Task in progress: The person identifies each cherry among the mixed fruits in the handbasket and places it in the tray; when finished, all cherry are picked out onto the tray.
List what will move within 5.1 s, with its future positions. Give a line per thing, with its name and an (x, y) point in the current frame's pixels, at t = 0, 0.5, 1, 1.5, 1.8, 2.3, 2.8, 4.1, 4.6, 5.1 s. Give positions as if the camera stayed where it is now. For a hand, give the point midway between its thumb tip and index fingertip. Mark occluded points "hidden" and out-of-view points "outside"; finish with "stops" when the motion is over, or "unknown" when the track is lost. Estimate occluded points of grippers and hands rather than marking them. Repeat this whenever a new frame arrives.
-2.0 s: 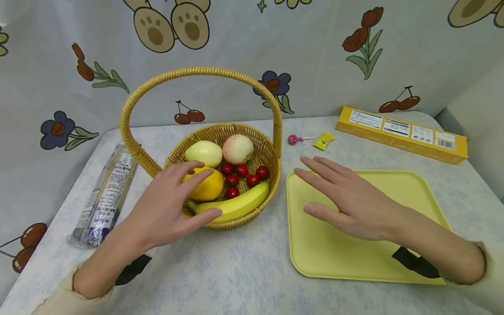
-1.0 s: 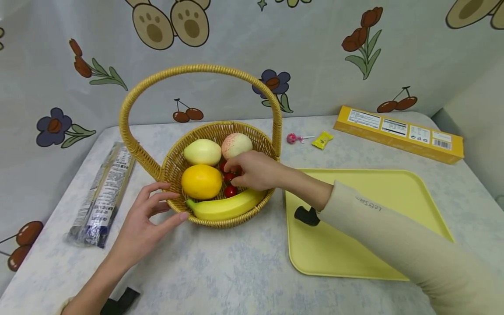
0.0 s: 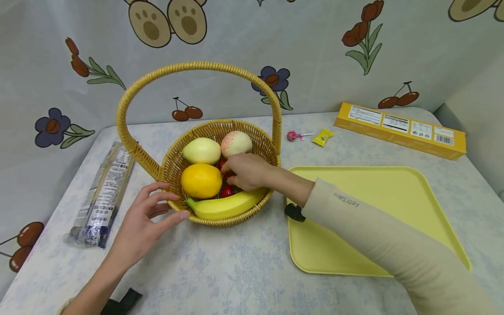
red cherry: (228, 176) (227, 175) (236, 173) (279, 174) (303, 178) (313, 189) (313, 191) hidden hidden hidden
right hand: (224, 180) (226, 175) (236, 174) (282, 177) (305, 183) (315, 194) (315, 195) (255, 184) (228, 183) (225, 188)

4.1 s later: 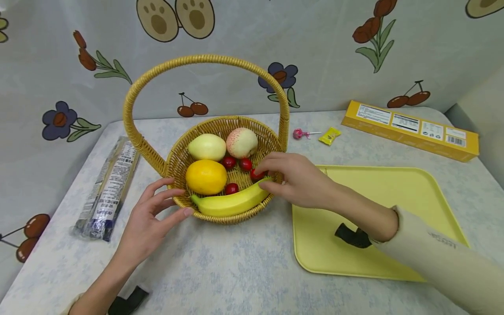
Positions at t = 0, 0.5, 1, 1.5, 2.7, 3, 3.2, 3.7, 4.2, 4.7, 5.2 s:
red cherry: (232, 189) (232, 189) (229, 187) (230, 185) (238, 181) (253, 183) (269, 182) (319, 182) (341, 188) stops
right hand: (261, 182) (233, 180) (230, 185) (231, 184) (237, 185) (253, 187) (270, 186) (320, 184) (342, 188) stops

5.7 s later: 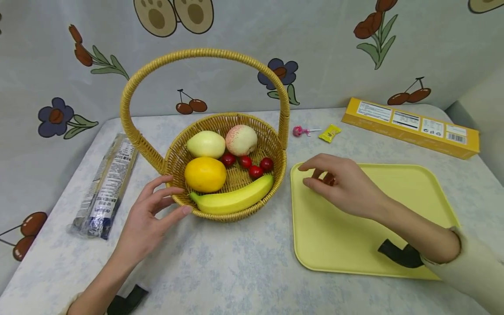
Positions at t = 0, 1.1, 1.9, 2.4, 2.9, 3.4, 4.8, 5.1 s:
red cherry: (245, 162) (244, 162) (243, 170) (242, 171) (235, 170) (239, 165) (344, 179) (353, 179)
right hand: (306, 178) (241, 165) (243, 174) (242, 174) (232, 172) (236, 168) (343, 181) (355, 180)

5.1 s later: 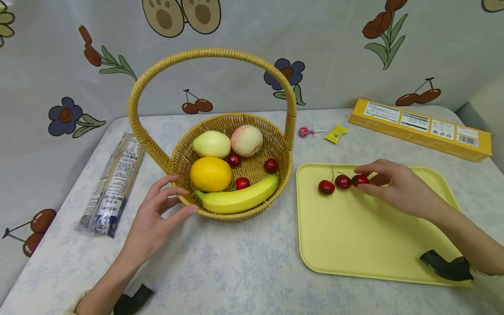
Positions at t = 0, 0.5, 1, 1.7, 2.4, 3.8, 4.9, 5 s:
red cherry: (271, 165) (271, 165) (271, 165) (271, 165) hidden (245, 173) (291, 177) (301, 176)
right hand: (362, 182) (364, 186) (364, 177) (286, 173) (245, 174) (242, 176) (291, 182) (302, 181)

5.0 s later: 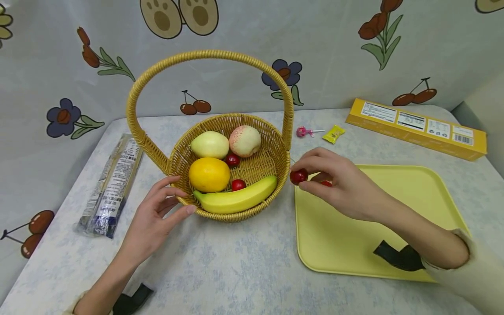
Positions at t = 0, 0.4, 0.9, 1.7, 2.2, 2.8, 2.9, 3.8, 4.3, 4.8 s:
red cherry: (298, 176) (342, 175) (384, 182) (388, 193) (389, 187) stops
right hand: (299, 181) (344, 178) (387, 181) (390, 188) (391, 184) (322, 186) (307, 185) (240, 179) (238, 186) (239, 184)

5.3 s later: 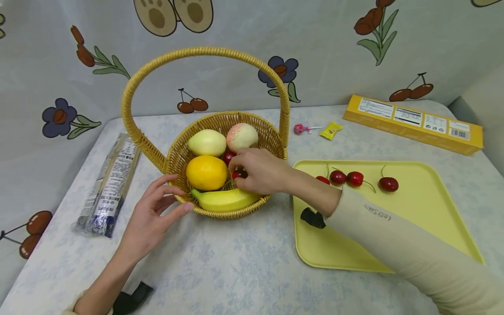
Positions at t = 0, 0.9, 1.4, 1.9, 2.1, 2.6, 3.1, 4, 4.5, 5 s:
red cherry: (238, 175) (262, 167) (307, 184) (335, 197) (338, 198) (335, 198) (331, 209) hidden hidden hidden
red cherry: (228, 157) (228, 157) (228, 157) (228, 157) (228, 157) (228, 157) (228, 157) (228, 157) (230, 159) (236, 176)
right hand: (237, 178) (258, 171) (306, 189) (336, 202) (340, 201) (339, 201) (330, 190) (236, 166) (229, 166) (232, 172)

